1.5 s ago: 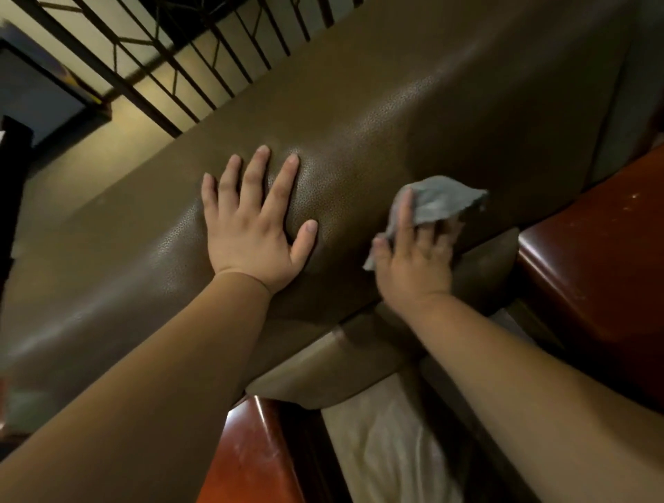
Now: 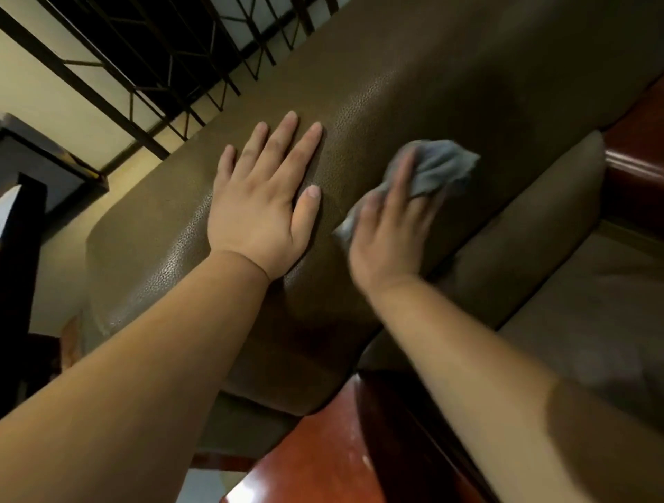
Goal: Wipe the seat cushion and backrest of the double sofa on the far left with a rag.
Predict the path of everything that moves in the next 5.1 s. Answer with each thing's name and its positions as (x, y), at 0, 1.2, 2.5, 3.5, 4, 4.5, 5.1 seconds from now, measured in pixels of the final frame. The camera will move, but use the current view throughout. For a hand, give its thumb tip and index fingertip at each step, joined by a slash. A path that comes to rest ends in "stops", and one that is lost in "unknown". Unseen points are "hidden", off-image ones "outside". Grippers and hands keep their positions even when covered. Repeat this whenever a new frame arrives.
gray-blue rag: (425, 172) (333, 307) (549, 238) (600, 200) (553, 255) (540, 277) outside
left hand: (312, 184)/(309, 126) (215, 271)/(190, 207) (459, 301)/(466, 252) (478, 311)/(479, 255) (479, 309)/(478, 254) (499, 305)/(480, 259) outside/(654, 378)
right hand: (379, 193)/(417, 156) (282, 338)/(315, 294) (506, 249)/(522, 227) (595, 190)/(611, 180) (531, 253)/(554, 242) (521, 291)/(534, 267) outside

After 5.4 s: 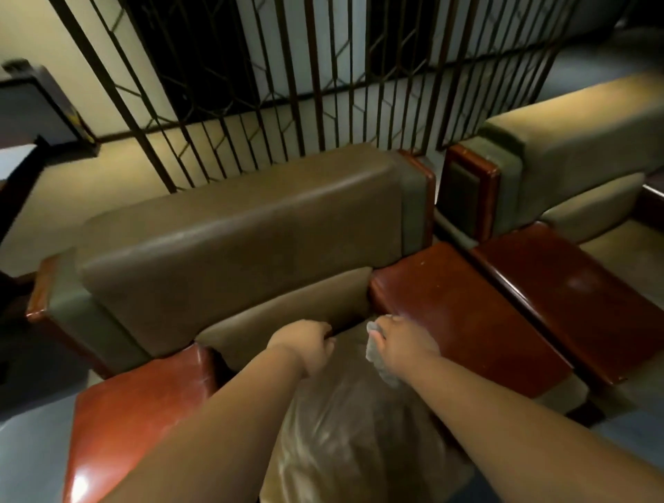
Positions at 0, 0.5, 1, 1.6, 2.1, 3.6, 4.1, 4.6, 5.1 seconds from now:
gray-blue rag: (377, 351) (464, 448) outside hidden hidden hidden hidden hidden hidden
left hand: (332, 338)/(327, 326) (403, 432)/(390, 423) outside unknown
right hand: (373, 328)/(377, 330) (465, 419)/(467, 428) outside unknown

